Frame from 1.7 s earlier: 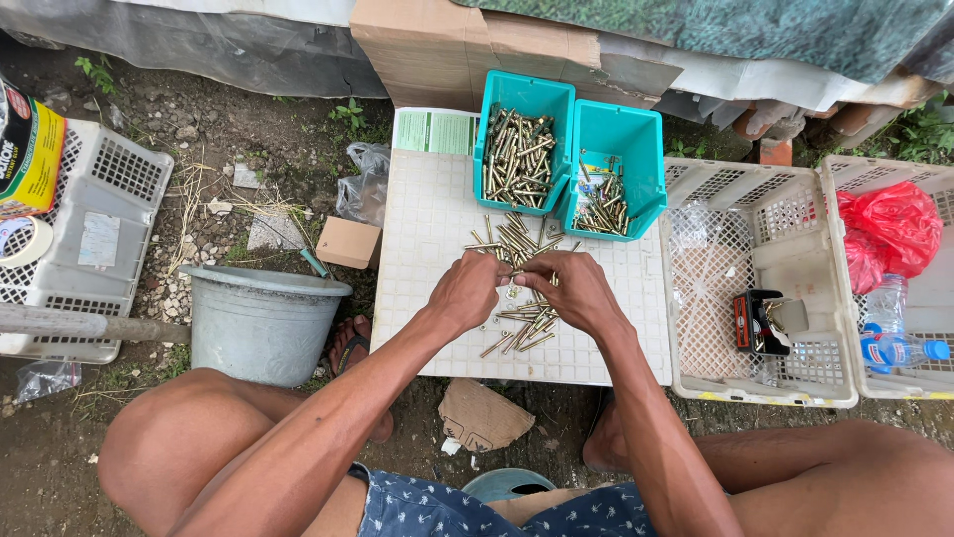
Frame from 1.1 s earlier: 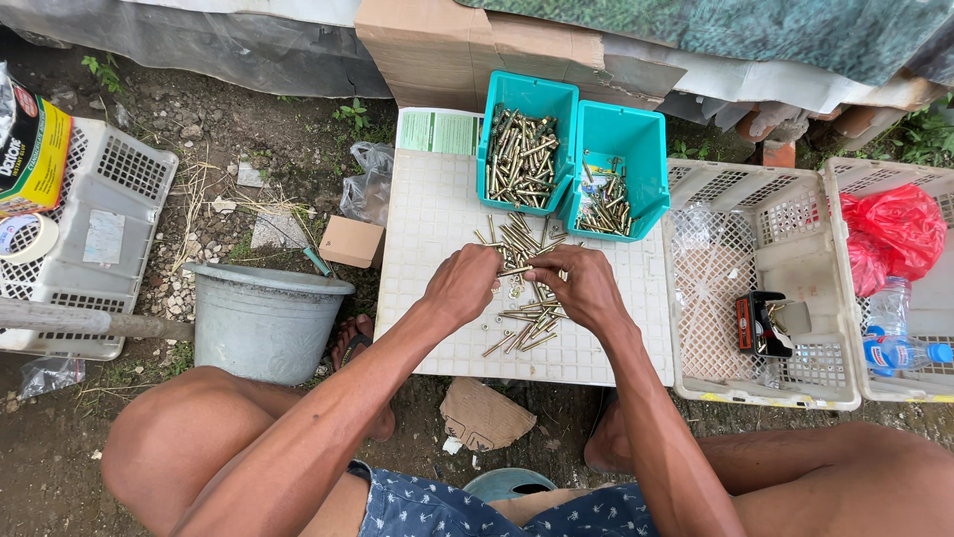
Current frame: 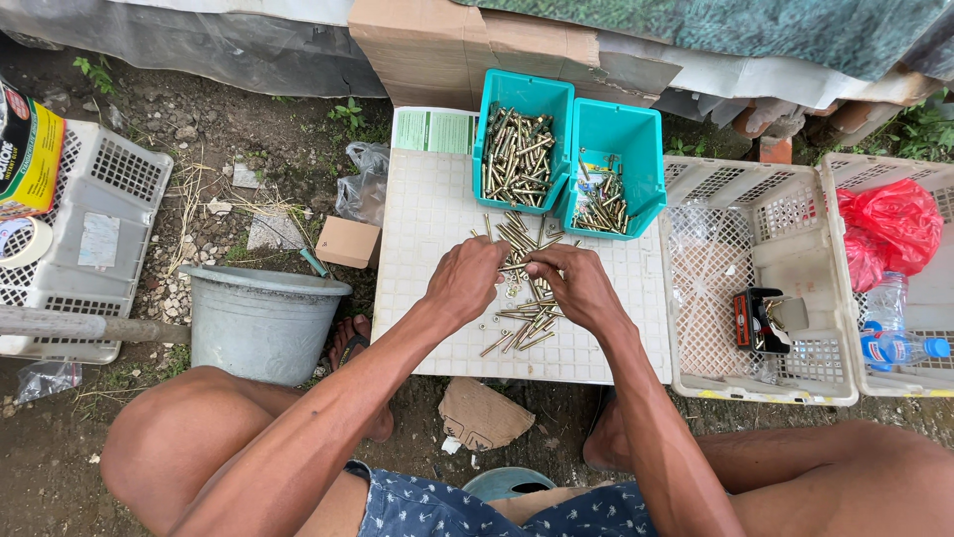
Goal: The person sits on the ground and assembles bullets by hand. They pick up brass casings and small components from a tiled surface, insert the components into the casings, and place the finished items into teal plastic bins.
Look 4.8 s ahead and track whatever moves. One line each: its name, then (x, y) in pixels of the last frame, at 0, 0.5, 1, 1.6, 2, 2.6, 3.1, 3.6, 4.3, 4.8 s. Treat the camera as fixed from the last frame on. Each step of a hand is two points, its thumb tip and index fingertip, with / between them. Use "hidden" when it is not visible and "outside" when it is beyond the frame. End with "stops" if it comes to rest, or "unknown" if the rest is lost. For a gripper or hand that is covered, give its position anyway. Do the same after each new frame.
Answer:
left hand: (496, 278)/(495, 274) (500, 275)/(497, 273) (497, 274)/(500, 270) (491, 278)/(495, 272) (479, 261)/(472, 252) (495, 155)/(492, 160) (489, 242)/(480, 236) (470, 231)/(457, 227) (517, 247)/(505, 259) (505, 210)/(511, 178)
right hand: (527, 263)/(518, 259) (533, 254)/(530, 274) (530, 250)/(532, 276) (523, 261)/(522, 279) (523, 271)/(521, 267) (318, 325)/(287, 329) (360, 335)/(343, 327) (523, 284)/(523, 280) (516, 257)/(519, 256) (526, 285)/(525, 276)

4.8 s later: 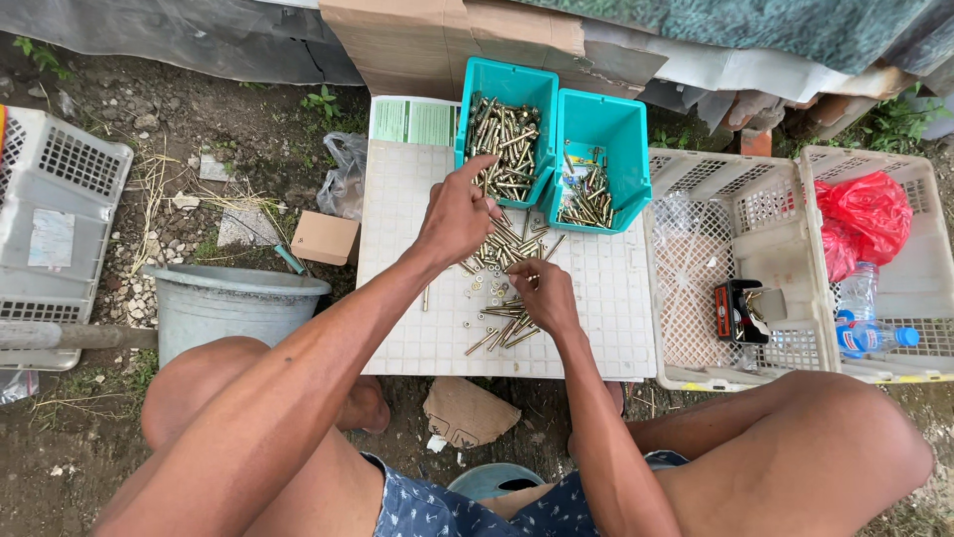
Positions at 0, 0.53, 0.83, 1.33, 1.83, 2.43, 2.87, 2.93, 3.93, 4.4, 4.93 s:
brass-coloured metal bolt: (489, 210) (486, 197) (485, 203) (485, 214) (492, 228) (501, 246) (508, 236) (509, 236) (508, 255) (500, 248) (498, 245)
left hand: (488, 204)/(494, 171) (489, 211)/(498, 210) (488, 218)/(495, 218) (485, 225)/(490, 234) (462, 240)/(463, 246) (480, 258)/(487, 257) (494, 252)/(499, 256) (494, 253)/(498, 254) (511, 239)/(518, 237) (494, 240)/(504, 242) (498, 245)/(507, 243)
right hand: (510, 280)/(508, 271) (500, 279)/(493, 266) (490, 271)/(486, 263) (470, 280)/(476, 274) (515, 247)/(517, 238) (504, 252)/(503, 244) (539, 227)/(537, 211) (544, 226)/(542, 210) (509, 241)/(528, 227) (500, 292)/(499, 281) (497, 283)/(499, 277)

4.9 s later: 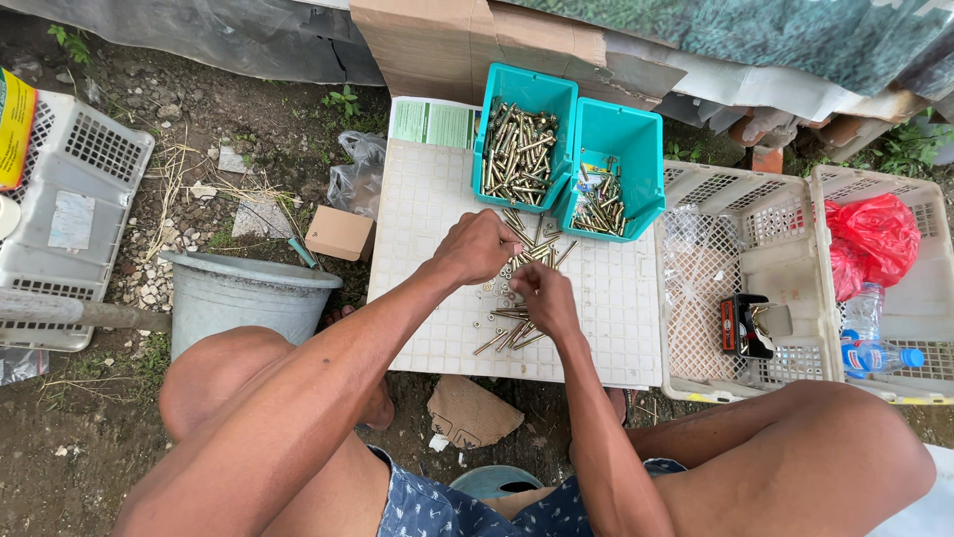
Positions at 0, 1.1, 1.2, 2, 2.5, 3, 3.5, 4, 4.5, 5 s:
left hand: (514, 247)/(523, 245) (515, 254)/(520, 257) (515, 253)/(523, 248) (512, 245)/(516, 245) (503, 248)/(513, 251) (517, 252)/(521, 253) (507, 251)/(517, 254) (504, 258)/(509, 265) (502, 260)/(510, 267) (489, 256)/(502, 257)
right hand: (510, 285)/(512, 280) (525, 251)/(528, 247) (522, 252)/(526, 247) (529, 243)/(520, 246) (506, 282)/(506, 273) (529, 246)/(528, 238) (537, 250)/(537, 240) (534, 251)/(536, 267) (536, 257)/(534, 242) (534, 254)/(535, 266)

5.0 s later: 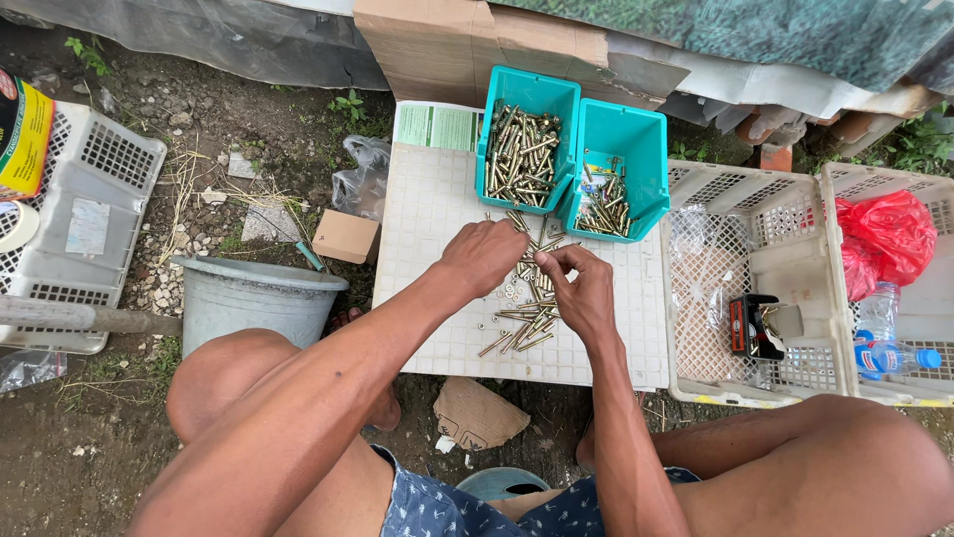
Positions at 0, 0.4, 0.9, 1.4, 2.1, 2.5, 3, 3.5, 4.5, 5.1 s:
left hand: (491, 257)/(505, 258) (489, 257)/(500, 260) (497, 259)/(513, 252) (492, 258)/(509, 255) (501, 258)/(516, 255) (508, 254)/(520, 251) (491, 245)/(497, 241) (460, 252)/(460, 249) (460, 260)/(463, 262) (454, 256)/(422, 235)
right hand: (536, 255)/(538, 266) (526, 268)/(523, 253) (540, 250)/(535, 286) (528, 256)/(524, 286) (537, 251)/(545, 299) (541, 250)/(549, 295) (512, 286)/(509, 302) (526, 240)/(525, 233) (482, 279)/(481, 272) (606, 292)/(603, 289)

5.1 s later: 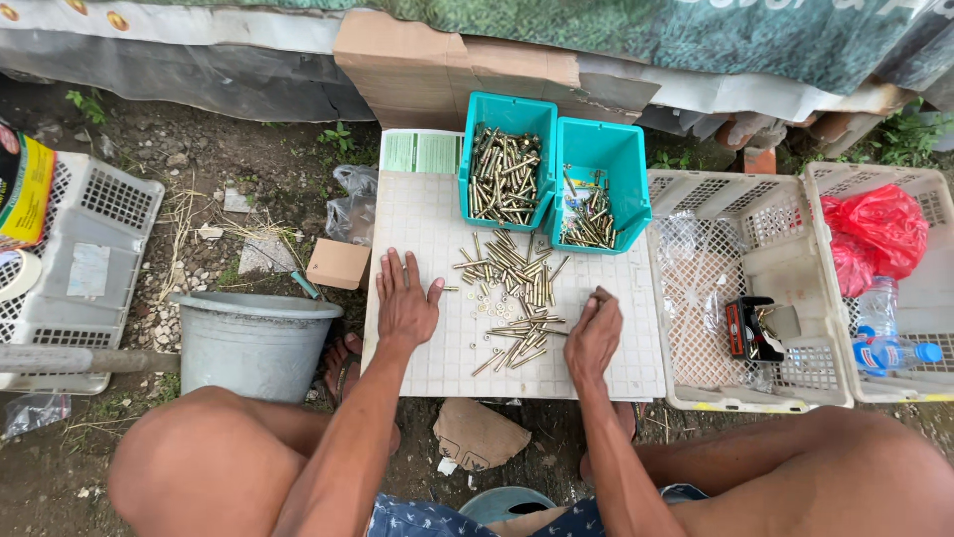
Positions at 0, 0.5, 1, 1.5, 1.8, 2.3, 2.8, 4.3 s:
brass-coloured metal bolt: hidden hidden hidden hidden hidden (522, 287) (524, 286) (499, 289)
bunch of brass-coloured bolts: (520, 337) (527, 335) (531, 324) (523, 317) (532, 312) (532, 320) stops
left hand: (441, 276)/(410, 257) (528, 374)/(482, 292) (529, 331)/(483, 273) (474, 288)/(468, 275) (535, 286)/(529, 276) (526, 288)/(526, 276) (532, 302)/(526, 267) (504, 291)/(503, 281)
right hand: (594, 303)/(592, 300) (571, 318)/(567, 316) (552, 330)/(552, 322) (555, 308)/(552, 303) (537, 290)/(530, 285) (548, 281)/(544, 273) (532, 291)/(535, 275) (549, 332)/(545, 325)

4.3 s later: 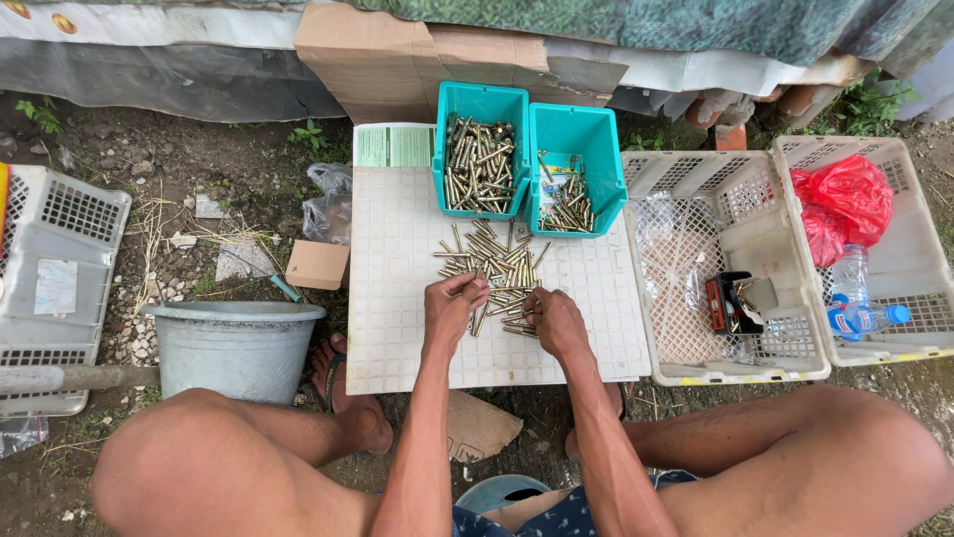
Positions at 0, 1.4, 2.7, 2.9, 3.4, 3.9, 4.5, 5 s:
brass-coloured metal bolt: (477, 280) (490, 294) (454, 290) (453, 292) (453, 295) (451, 295) (451, 293) (451, 287)
left hand: (482, 282)/(481, 272) (493, 279)/(500, 276) (453, 267)/(458, 262) (452, 265)/(459, 263) (455, 271)/(458, 266) (454, 271)/(456, 266) (454, 273)/(455, 267) (461, 286)/(460, 273)
right hand: (531, 320)/(527, 314) (529, 272)/(518, 267) (534, 279)/(526, 271) (531, 280)/(521, 274) (507, 286)/(499, 283) (489, 289)/(492, 287) stops

